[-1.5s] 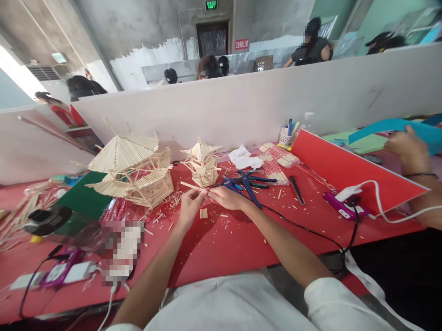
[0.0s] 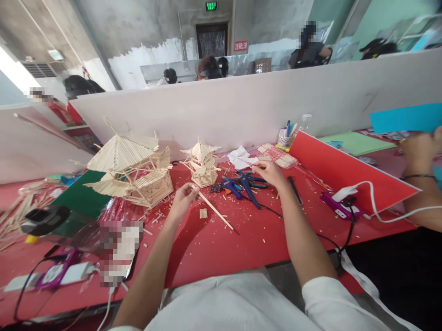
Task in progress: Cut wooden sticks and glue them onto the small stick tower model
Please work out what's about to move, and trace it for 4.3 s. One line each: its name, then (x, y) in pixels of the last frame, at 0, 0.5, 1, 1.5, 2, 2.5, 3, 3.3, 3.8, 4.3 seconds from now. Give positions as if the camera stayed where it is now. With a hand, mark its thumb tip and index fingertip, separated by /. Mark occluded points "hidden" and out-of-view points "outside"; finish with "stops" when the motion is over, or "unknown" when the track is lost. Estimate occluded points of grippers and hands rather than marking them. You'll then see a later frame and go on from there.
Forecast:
pair of bare wooden sticks: (215, 209) (215, 211) (220, 210) (224, 211) (228, 206) (228, 206) (227, 200) stops
second pair of wooden sticks: (257, 165) (256, 169) (255, 165) (257, 169) (256, 169) (274, 144) (252, 166) (240, 181) (215, 201) (216, 180)
clear plastic wrapper with red print: (256, 165) (254, 169) (252, 164) (256, 169) (255, 169) (272, 142) (252, 166) (238, 185) (213, 207) (205, 271)
left hand: (201, 188)/(198, 191) (202, 190)/(200, 192) (204, 191)/(201, 191) (209, 194)/(205, 194) (210, 195)/(206, 195) (213, 197)/(208, 198) (210, 201)/(211, 201) (216, 202)/(216, 192) (217, 198)/(216, 200) (223, 227)/(222, 223)
right hand: (252, 168)/(251, 169) (251, 173)/(249, 172) (256, 168)/(253, 166) (253, 174)/(251, 172) (252, 171)/(252, 172) (276, 152)/(273, 149) (252, 175)/(248, 177) (247, 176)/(241, 179) (224, 180)/(218, 183) (217, 185)/(214, 188)

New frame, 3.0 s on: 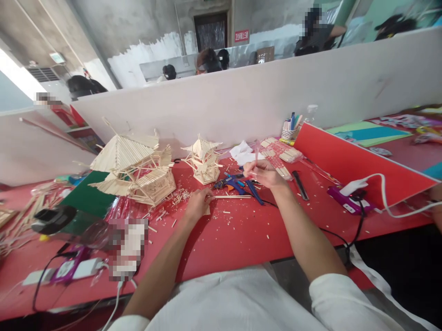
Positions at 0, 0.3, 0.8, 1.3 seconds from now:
second pair of wooden sticks: (254, 162) (242, 177) (218, 198) (218, 177)
clear plastic wrapper with red print: (254, 162) (239, 181) (215, 204) (208, 267)
left hand: (212, 198)/(213, 198) (219, 199)/(218, 189) (218, 195)/(218, 197) (225, 224)/(225, 220)
right hand: (255, 170)/(250, 173) (249, 172)/(243, 175) (226, 176)/(220, 180) (219, 181)/(216, 185)

